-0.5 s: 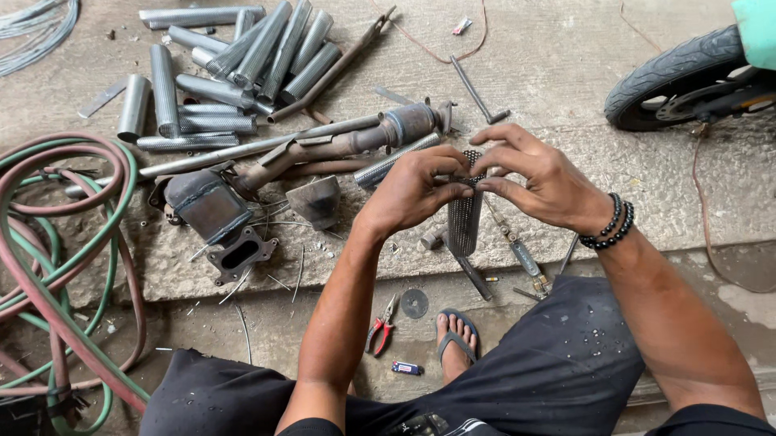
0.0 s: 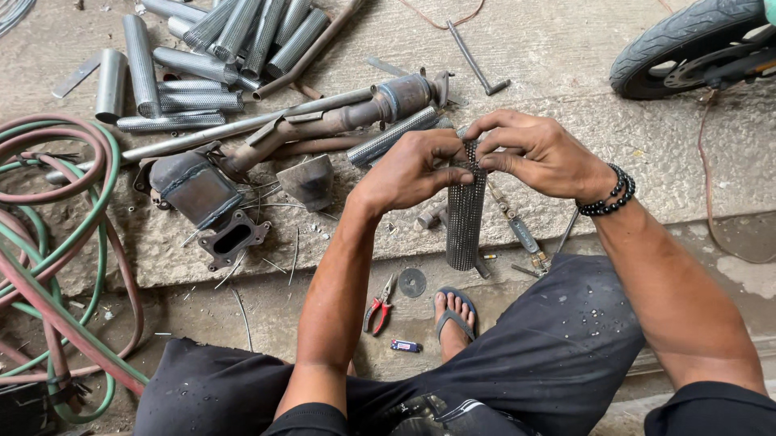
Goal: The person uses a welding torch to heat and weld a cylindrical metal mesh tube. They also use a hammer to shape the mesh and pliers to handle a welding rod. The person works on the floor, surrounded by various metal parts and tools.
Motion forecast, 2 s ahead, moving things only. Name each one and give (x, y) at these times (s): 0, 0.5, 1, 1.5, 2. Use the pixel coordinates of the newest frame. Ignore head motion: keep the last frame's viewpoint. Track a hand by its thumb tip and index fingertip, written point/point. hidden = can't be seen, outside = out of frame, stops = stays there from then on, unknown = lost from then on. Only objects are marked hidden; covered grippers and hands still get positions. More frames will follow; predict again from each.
perforated metal mesh tube: (466, 206) (457, 211) (449, 133) (435, 114) (433, 126)
left hand: (475, 182)/(466, 180) (466, 182)/(459, 183) (391, 107)/(390, 119) (367, 111)/(367, 124) (373, 137)/(374, 137)
right hand: (483, 160)/(477, 169) (466, 165)/(464, 171) (520, 109)/(505, 124) (527, 103)/(517, 118) (497, 122)/(501, 122)

